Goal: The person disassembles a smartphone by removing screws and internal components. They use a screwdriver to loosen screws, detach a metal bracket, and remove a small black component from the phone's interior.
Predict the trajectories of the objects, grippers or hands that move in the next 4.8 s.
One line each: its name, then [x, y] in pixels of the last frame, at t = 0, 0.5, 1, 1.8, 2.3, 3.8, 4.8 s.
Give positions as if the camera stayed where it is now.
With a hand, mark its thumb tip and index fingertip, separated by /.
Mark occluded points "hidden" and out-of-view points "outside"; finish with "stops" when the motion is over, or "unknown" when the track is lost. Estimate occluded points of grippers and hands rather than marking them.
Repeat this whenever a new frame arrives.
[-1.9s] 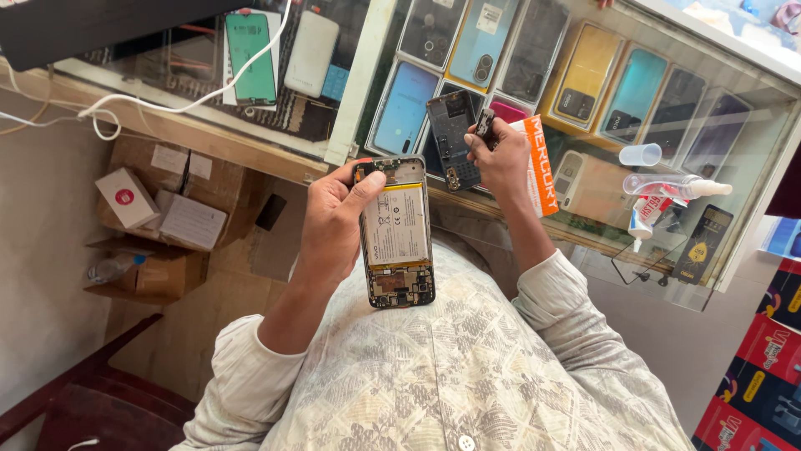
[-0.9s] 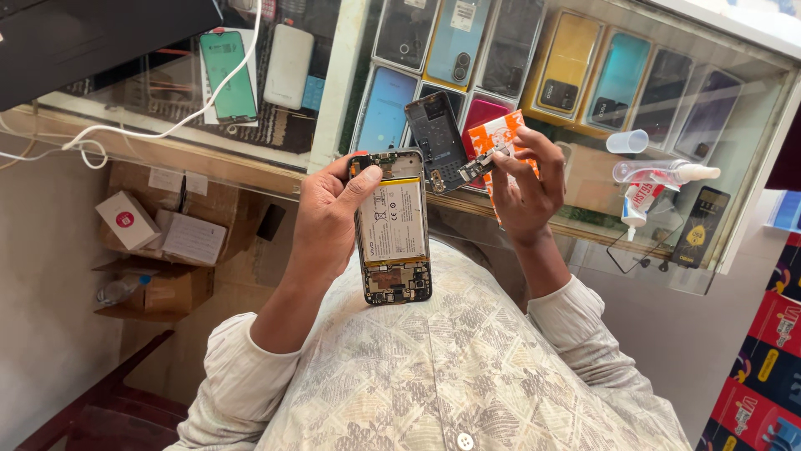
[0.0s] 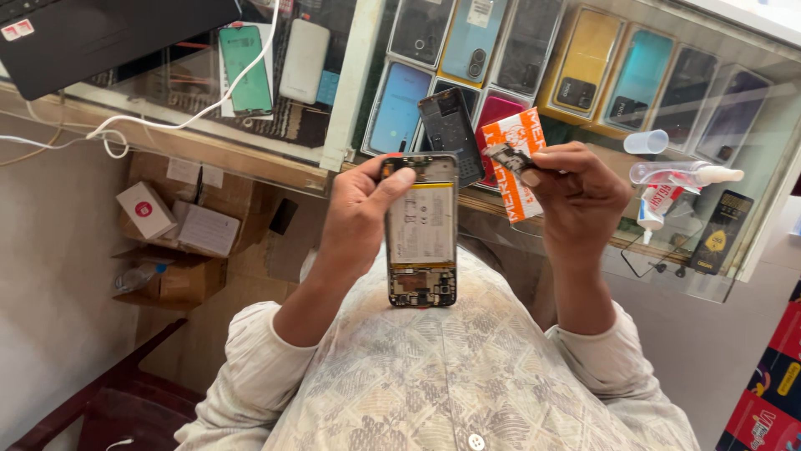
opened smartphone with exposed battery: [421, 231] [432, 237] [430, 237] [438, 240] [438, 240] [432, 224] [342, 237]
small black and silver phone bracket: [511, 158] [429, 182] [430, 181] [446, 186] [446, 185] [443, 166] [350, 184]
left hand: [406, 174]/[422, 173] [399, 195]/[428, 172] [410, 189]/[437, 173] [431, 191]/[447, 192] [428, 191]/[442, 183] [429, 168]/[459, 185] [332, 184]/[369, 200]
right hand: [524, 170]/[540, 158] [462, 186]/[461, 167] [453, 197]/[455, 167] [474, 184]/[471, 148] [475, 184]/[467, 166] [465, 166]/[456, 157] [471, 145]/[473, 138]

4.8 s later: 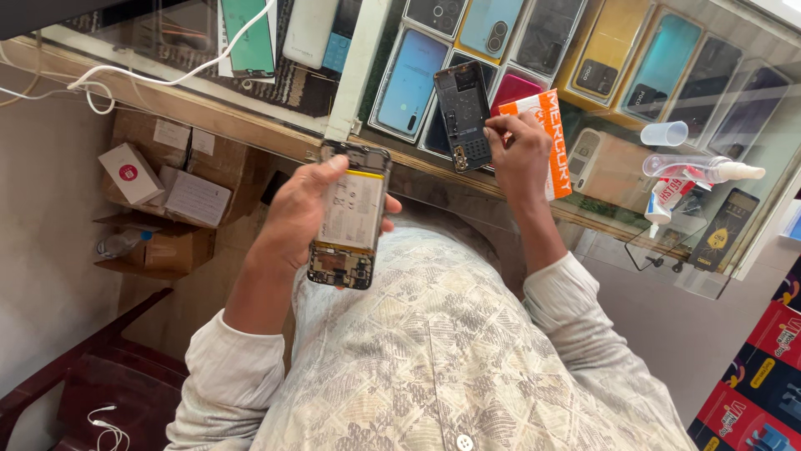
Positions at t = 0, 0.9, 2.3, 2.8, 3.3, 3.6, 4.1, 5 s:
opened smartphone with exposed battery: [348, 214] [393, 223] [423, 232] [423, 234] [424, 234] [430, 232] [447, 229] [470, 255]
small black and silver phone bracket: [359, 158] [438, 183] [475, 199] [475, 201] [479, 203] [485, 204] [492, 195] [525, 258]
left hand: [340, 157]/[378, 177] [427, 180]/[444, 194] [474, 195]/[473, 214] [470, 198]/[471, 214] [474, 192]/[473, 212] [479, 191]/[476, 209] [487, 182]/[491, 197] [533, 243]/[512, 257]
right hand: [484, 126]/[486, 118] [477, 153]/[477, 153] [474, 174]/[476, 163] [476, 172]/[474, 164] [483, 173]/[480, 164] [497, 178]/[492, 158] [523, 206]/[514, 193] [537, 291]/[533, 278]

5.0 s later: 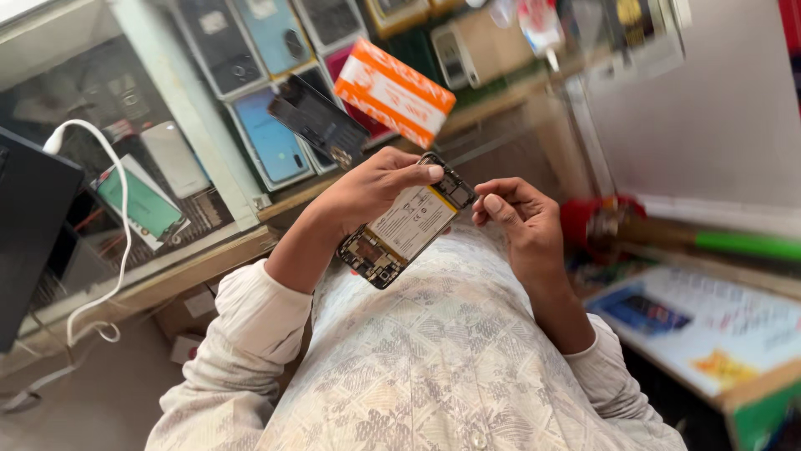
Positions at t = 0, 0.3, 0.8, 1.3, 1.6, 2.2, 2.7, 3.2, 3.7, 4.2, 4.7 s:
opened smartphone with exposed battery: [407, 220] [438, 272] [539, 369] outside outside outside [560, 414] [425, 346] [393, 274] [392, 221] [361, 208]
small black and silver phone bracket: [451, 184] [492, 253] [583, 364] outside outside outside [606, 392] [451, 303] [394, 220] [385, 170] hidden
green and yellow screwdriver: hidden hidden hidden outside [782, 450] outside [750, 421] [502, 324] [426, 225] [414, 165] [380, 156]
left hand: [441, 169]/[445, 191] [482, 239]/[476, 259] [592, 353]/[567, 363] outside outside [665, 450]/outside [608, 387]/[615, 388] [440, 298]/[459, 295] [376, 217]/[397, 209] [369, 165]/[384, 156] [345, 150]/[353, 144]
right hand: [489, 200]/[480, 191] [534, 274]/[526, 264] [628, 394]/[616, 376] outside [778, 446]/outside outside [743, 420]/[749, 406] [502, 322]/[501, 307] [424, 228]/[420, 212] [431, 164]/[421, 150] [400, 162]/[390, 142]

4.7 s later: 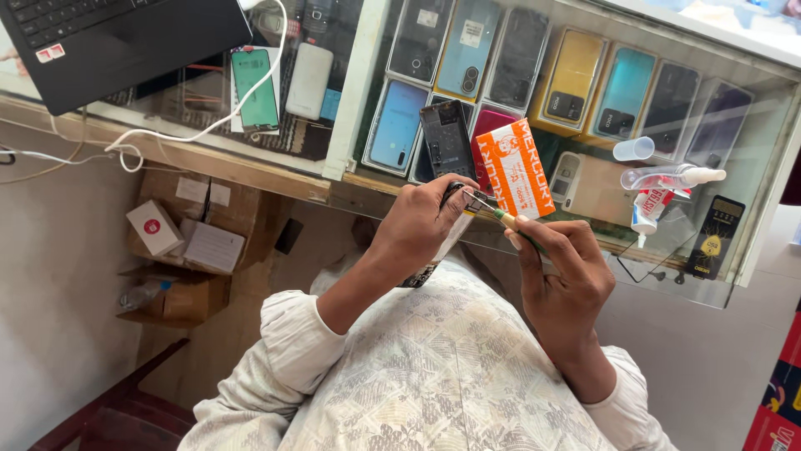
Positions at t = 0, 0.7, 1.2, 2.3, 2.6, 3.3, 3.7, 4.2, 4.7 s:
opened smartphone with exposed battery: [442, 238] [428, 230] [424, 224] [412, 219] [413, 221] [415, 221] [415, 222] [411, 226] [384, 216]
green and yellow screwdriver: [507, 219] [487, 213] [492, 196] [475, 180] [483, 187] [483, 186] [471, 186] [539, 184] [493, 175]
left hand: [472, 190]/[474, 188] [463, 186]/[463, 186] [454, 176]/[455, 179] [439, 168]/[436, 174] [444, 170]/[441, 175] [443, 172]/[439, 180] [441, 170]/[437, 175] [446, 193]/[450, 187] [390, 172]/[415, 176]
right hand: [512, 234]/[522, 216] [494, 229]/[503, 212] [483, 203]/[500, 197] [464, 181]/[484, 183] [470, 188]/[488, 186] [467, 189]/[484, 183] [470, 183]/[485, 183] [538, 185]/[540, 158] [479, 176]/[483, 167]

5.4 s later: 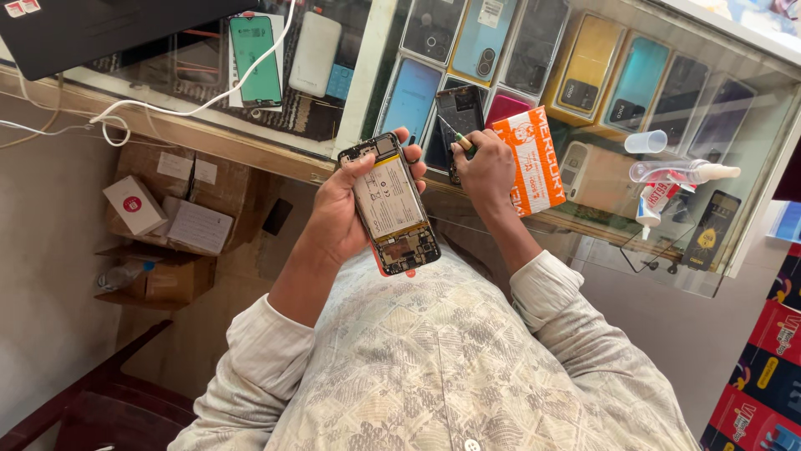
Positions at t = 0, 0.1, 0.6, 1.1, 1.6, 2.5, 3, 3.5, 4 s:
opened smartphone with exposed battery: [389, 204] [387, 203] [388, 199] [391, 198] [392, 199] [402, 205] [409, 206] [413, 209] [422, 215]
small black and silver phone bracket: [372, 150] [369, 149] [367, 145] [373, 144] [372, 145] [386, 151] [396, 152] [404, 155] [419, 164]
green and yellow screwdriver: [462, 140] [463, 140] [467, 137] [464, 139] [482, 133] [460, 137] [480, 129] [485, 135] [504, 130]
left hand: [371, 154]/[404, 133] [369, 153]/[403, 131] [370, 153]/[402, 126] [374, 152]/[408, 131] [373, 151]/[405, 131] [386, 158]/[415, 132] [398, 162]/[428, 135] [408, 166]/[437, 138] [422, 175]/[450, 148]
right hand: [449, 136]/[460, 140] [451, 137]/[460, 141] [448, 134]/[458, 134] [451, 138]/[463, 135] [458, 134]/[463, 135] [455, 136]/[457, 129] [471, 127]/[478, 126] [473, 135]/[477, 134] [483, 138]/[485, 138]

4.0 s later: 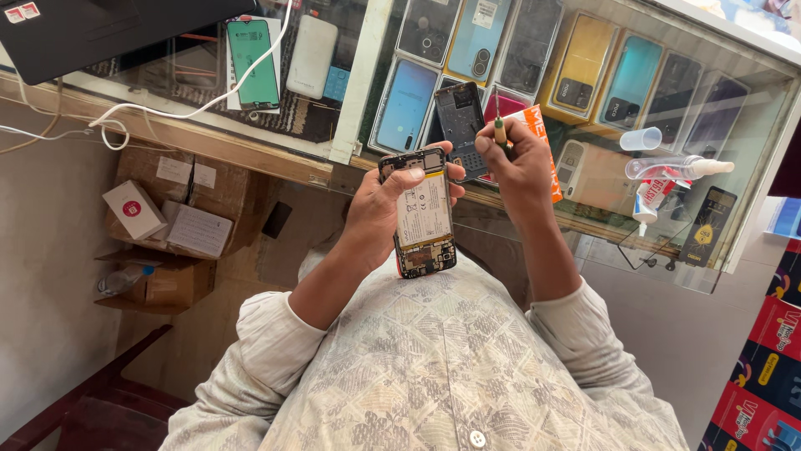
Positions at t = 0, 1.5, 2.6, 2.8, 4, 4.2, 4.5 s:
green and yellow screwdriver: [499, 129] [491, 144] [506, 178] [505, 177] [468, 173] [459, 177] [466, 164]
left hand: [418, 173]/[446, 147] [435, 168]/[461, 158] [422, 163]/[448, 135] [424, 165]/[450, 137] [427, 171]/[441, 163] [425, 171]/[430, 166] [427, 174]/[430, 167]
right hand: [479, 137]/[481, 137] [466, 156]/[468, 138] [496, 178]/[504, 165] [498, 179]/[506, 165] [455, 170]/[449, 148] [455, 176]/[446, 151] [450, 164]/[452, 152]

